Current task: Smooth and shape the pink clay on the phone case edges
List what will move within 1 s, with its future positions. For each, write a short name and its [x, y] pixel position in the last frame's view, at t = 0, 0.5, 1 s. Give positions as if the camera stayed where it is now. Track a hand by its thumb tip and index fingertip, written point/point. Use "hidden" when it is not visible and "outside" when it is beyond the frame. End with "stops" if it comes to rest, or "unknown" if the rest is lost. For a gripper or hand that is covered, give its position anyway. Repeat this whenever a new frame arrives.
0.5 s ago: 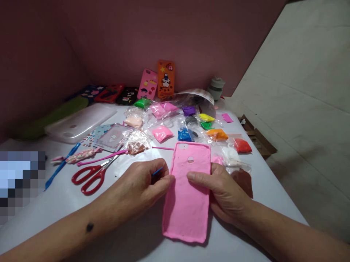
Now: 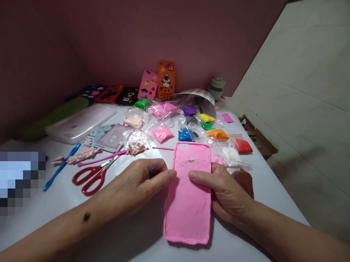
blue plastic sculpting tool: [153, 170] [146, 181] [146, 181]
left hand: [176, 172]/[161, 186] [175, 166]/[163, 180] [177, 170]/[168, 179]

